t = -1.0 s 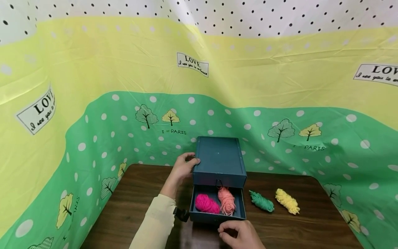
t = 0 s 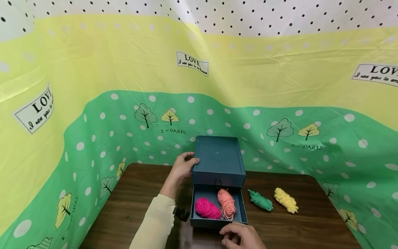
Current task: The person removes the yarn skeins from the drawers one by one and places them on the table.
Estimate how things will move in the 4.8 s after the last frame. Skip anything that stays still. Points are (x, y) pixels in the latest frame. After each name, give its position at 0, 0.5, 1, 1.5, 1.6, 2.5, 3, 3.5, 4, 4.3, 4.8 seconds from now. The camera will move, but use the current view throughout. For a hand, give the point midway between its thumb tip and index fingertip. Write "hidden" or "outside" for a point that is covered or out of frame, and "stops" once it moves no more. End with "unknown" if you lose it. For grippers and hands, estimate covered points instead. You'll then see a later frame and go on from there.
salmon pink yarn skein: (227, 203) (227, 203) (227, 203) (227, 203) (222, 198) (216, 198) (217, 199) (219, 198) (225, 197) (230, 196) (243, 195)
right hand: (228, 240) (230, 233) (236, 218) (233, 208) (231, 207) (228, 208) (229, 207) (230, 204) (237, 201) (243, 200) (260, 198)

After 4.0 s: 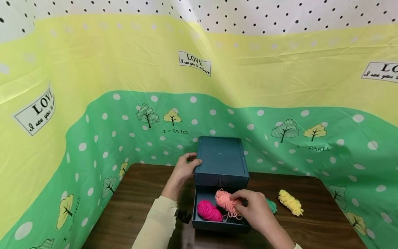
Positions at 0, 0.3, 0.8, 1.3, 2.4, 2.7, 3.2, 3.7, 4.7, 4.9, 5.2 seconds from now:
salmon pink yarn skein: (227, 203) (233, 202) (247, 200) (259, 203) (260, 216) (260, 215) (259, 216) stops
right hand: (240, 204) (247, 203) (263, 201) (275, 205) (273, 219) (273, 220) (273, 222) (268, 212) (241, 210) (237, 210) (232, 209)

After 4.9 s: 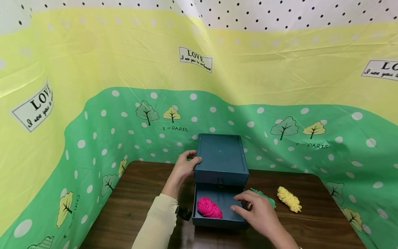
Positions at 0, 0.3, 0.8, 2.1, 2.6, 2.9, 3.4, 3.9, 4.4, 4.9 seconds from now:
magenta yarn skein: (210, 207) (210, 207) (210, 207) (210, 210) (213, 209) (217, 208) (222, 204) (232, 203) (247, 201) (262, 198)
right hand: (238, 207) (232, 206) (223, 208) (222, 211) (225, 208) (228, 206) (234, 204) (245, 202) (261, 201) (277, 198)

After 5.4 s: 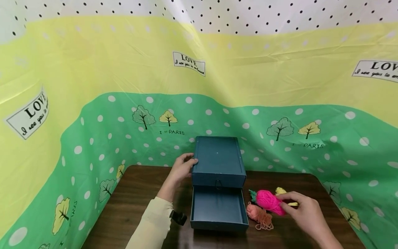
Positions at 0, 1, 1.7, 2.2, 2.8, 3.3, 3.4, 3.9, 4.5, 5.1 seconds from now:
magenta yarn skein: (270, 202) (285, 217) (286, 221) (287, 221) (290, 222) stops
right hand: (285, 203) (300, 217) (301, 224) (301, 220) (288, 214) (275, 216) (273, 216) (263, 220) (250, 231) (242, 237)

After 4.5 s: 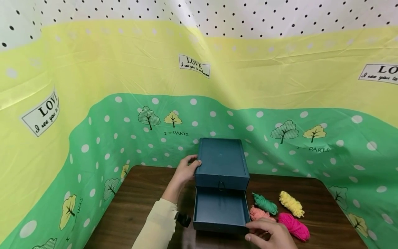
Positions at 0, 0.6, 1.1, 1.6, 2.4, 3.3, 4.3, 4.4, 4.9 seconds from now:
dark blue drawer: (222, 211) (222, 211) (222, 211) (222, 211) (222, 211) (222, 204) (221, 197) (221, 197) (221, 194)
right hand: (252, 233) (244, 239) (238, 244) (231, 245) (225, 243) (226, 227) (227, 212) (227, 211) (227, 205)

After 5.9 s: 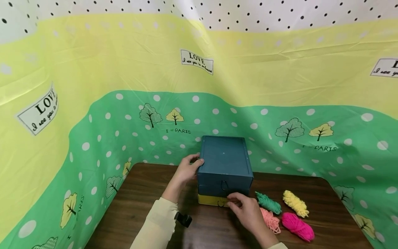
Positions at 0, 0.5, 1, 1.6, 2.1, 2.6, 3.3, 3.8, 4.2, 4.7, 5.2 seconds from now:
yellow drawer: (220, 201) (220, 201) (220, 202) (221, 202) (222, 205) (222, 210) (222, 216) stops
right hand: (233, 202) (230, 208) (225, 210) (226, 211) (227, 218) (226, 228) (227, 244) outside (226, 248) (232, 242) (236, 227)

